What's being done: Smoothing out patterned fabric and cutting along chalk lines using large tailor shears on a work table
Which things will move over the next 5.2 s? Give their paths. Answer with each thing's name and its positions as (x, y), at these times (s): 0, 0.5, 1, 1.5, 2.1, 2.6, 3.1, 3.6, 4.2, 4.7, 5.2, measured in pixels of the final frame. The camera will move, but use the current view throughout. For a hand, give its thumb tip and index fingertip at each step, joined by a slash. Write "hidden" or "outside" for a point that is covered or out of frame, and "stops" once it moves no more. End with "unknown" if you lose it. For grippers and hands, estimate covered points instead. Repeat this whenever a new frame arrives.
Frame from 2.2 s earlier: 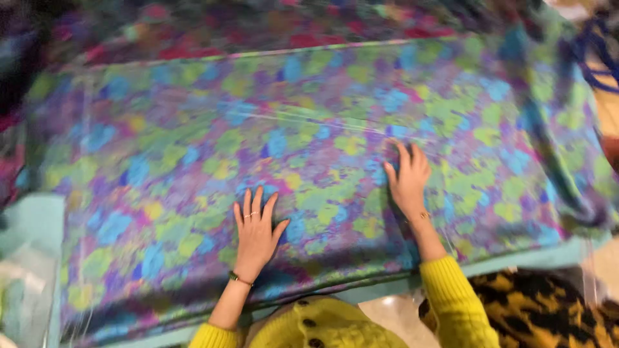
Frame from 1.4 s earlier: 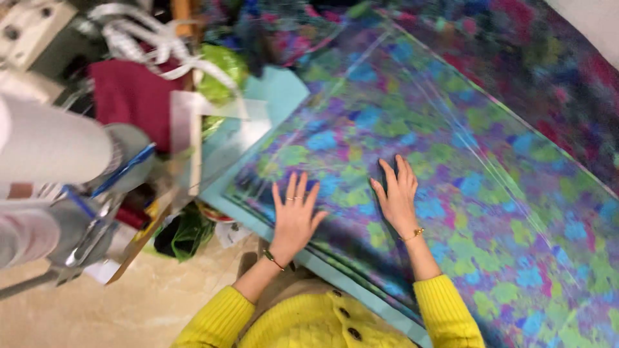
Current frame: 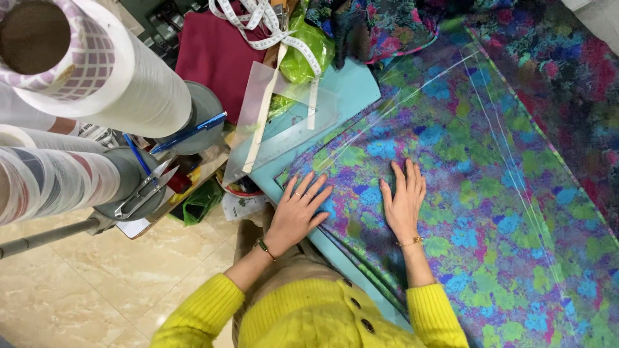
left hand: (330, 213)/(333, 188) (300, 190)/(279, 181) (293, 187)/(284, 188) (293, 187)/(284, 182) (398, 249)/(411, 221) (438, 269)/(450, 241) (458, 297)/(472, 268) (469, 305)/(472, 279) (483, 336)/(482, 323) (494, 338)/(498, 322) (469, 309)/(491, 287)
right hand: (382, 183)/(392, 164) (388, 193)/(402, 174) (388, 200)/(400, 180) (387, 199)/(399, 181) (430, 251)/(451, 241) outside outside outside (551, 347)/(560, 337) (558, 343)/(570, 334) (529, 336)/(556, 327)

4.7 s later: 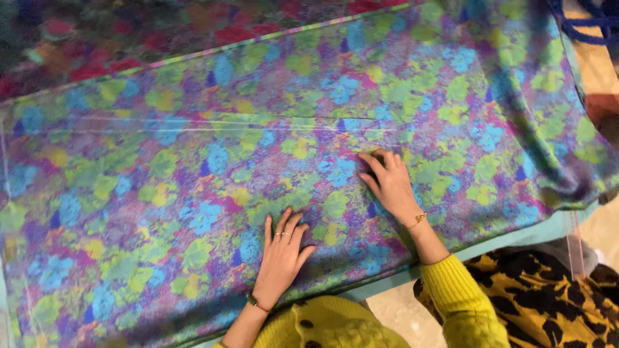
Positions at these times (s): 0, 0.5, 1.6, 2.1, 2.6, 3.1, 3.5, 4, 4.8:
green, blue and purple patterned fabric: (256, 179) (256, 179) (256, 179) (256, 179) (256, 179) (256, 179) (259, 165) (259, 176) (258, 171)
left hand: (315, 245)/(307, 229) (282, 249)/(264, 222) (118, 325)/(76, 323) (105, 274)/(61, 256) (103, 264)/(91, 247) (65, 267)/(50, 248) (50, 238)/(51, 242) (38, 250)/(32, 255) (24, 254)/outside
right hand: (361, 174)/(360, 155) (336, 204)/(334, 176) (144, 307)/(120, 284) (130, 309)/(111, 286) (130, 309)/(114, 283) (128, 311)/(111, 285) (130, 309)/(110, 287) (131, 306)/(111, 283) (327, 231)/(342, 206)

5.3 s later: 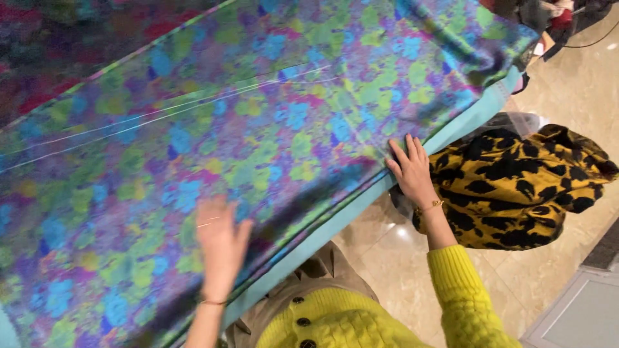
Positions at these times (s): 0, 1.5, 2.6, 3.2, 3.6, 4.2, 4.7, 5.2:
large tailor shears: hidden hidden hidden hidden (323, 201) outside outside outside
left hand: (243, 220)/(229, 204) (389, 192)/(384, 161) (337, 222)/(319, 201) outside outside outside outside outside
right hand: (388, 162)/(390, 141) (493, 69)/(494, 61) unknown

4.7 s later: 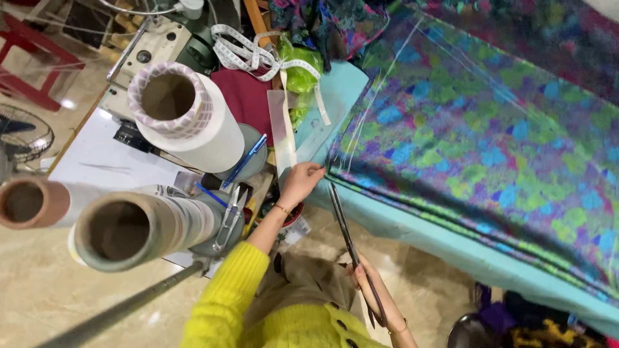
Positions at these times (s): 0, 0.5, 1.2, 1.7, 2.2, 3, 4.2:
green, blue and purple patterned fabric: (527, 155) (538, 165) (545, 164) (540, 166) (539, 174) (547, 175) (543, 171)
large tailor shears: (353, 256) (337, 256) (315, 218) (315, 214) (313, 213) (320, 198) (335, 170)
left hand: (324, 169)/(323, 166) (327, 168)/(321, 185) (325, 174)/(325, 177) (325, 174)/(325, 177) (325, 174)/(324, 178) (322, 174)/(322, 179) (314, 168)/(311, 173)
right hand: (355, 264)/(347, 244) (341, 260)/(333, 239) (316, 221)/(313, 216) (320, 214)/(307, 213) (318, 209)/(302, 208) (322, 191)/(305, 200) (340, 159)/(317, 177)

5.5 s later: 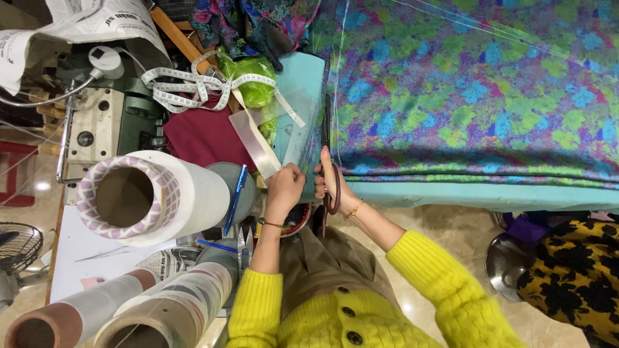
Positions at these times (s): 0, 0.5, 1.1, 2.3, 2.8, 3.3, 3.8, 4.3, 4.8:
large tailor shears: (327, 157) (327, 139) (329, 117) (333, 80) (333, 66) (334, 54) (335, 43) (336, 27) (337, 12)
narrow strip of patterned fabric: (311, 140) (313, 139) (314, 126) (313, 106) (310, 114) stops
left hand: (301, 173)/(300, 179) (300, 174)/(299, 179) (299, 174)/(298, 179) (294, 177)/(294, 180) (290, 177)/(287, 182) (288, 183)/(287, 186) (287, 192)/(284, 193) (287, 197)/(282, 199) (287, 196)/(282, 199)
right hand: (323, 147)/(315, 169) (325, 129)/(314, 152) (326, 108)/(316, 133) (331, 71)/(321, 99) (332, 59)/(321, 85) (333, 45)/(323, 72) (334, 34)/(327, 62) (334, 16)/(326, 45) (336, 2)/(326, 33)

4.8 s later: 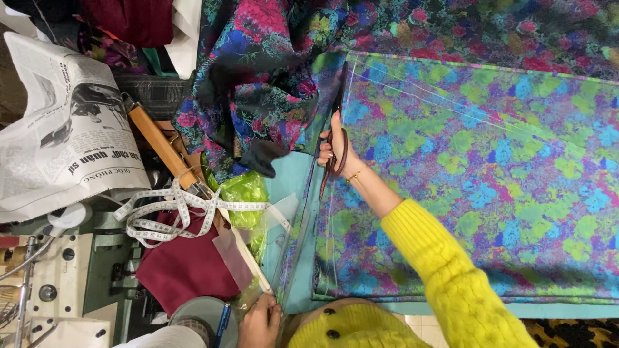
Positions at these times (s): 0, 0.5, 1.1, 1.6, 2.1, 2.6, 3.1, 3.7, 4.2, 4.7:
large tailor shears: (337, 121) (338, 111) (339, 106) (344, 116) (430, 220) outside outside outside outside outside
narrow strip of patterned fabric: (306, 198) (304, 200) (302, 201) (312, 195) (289, 201) (288, 213) stops
left hand: (277, 307)/(272, 310) (275, 310)/(271, 312) (275, 310)/(270, 311) (273, 305)/(271, 307) (250, 294)/(251, 283) outside/(377, 339) outside outside outside outside
right hand: (335, 113)/(324, 138) (336, 102)/(325, 128) (337, 97)/(326, 123) (351, 108)/(342, 134) (438, 219)/(412, 233) outside outside outside outside outside

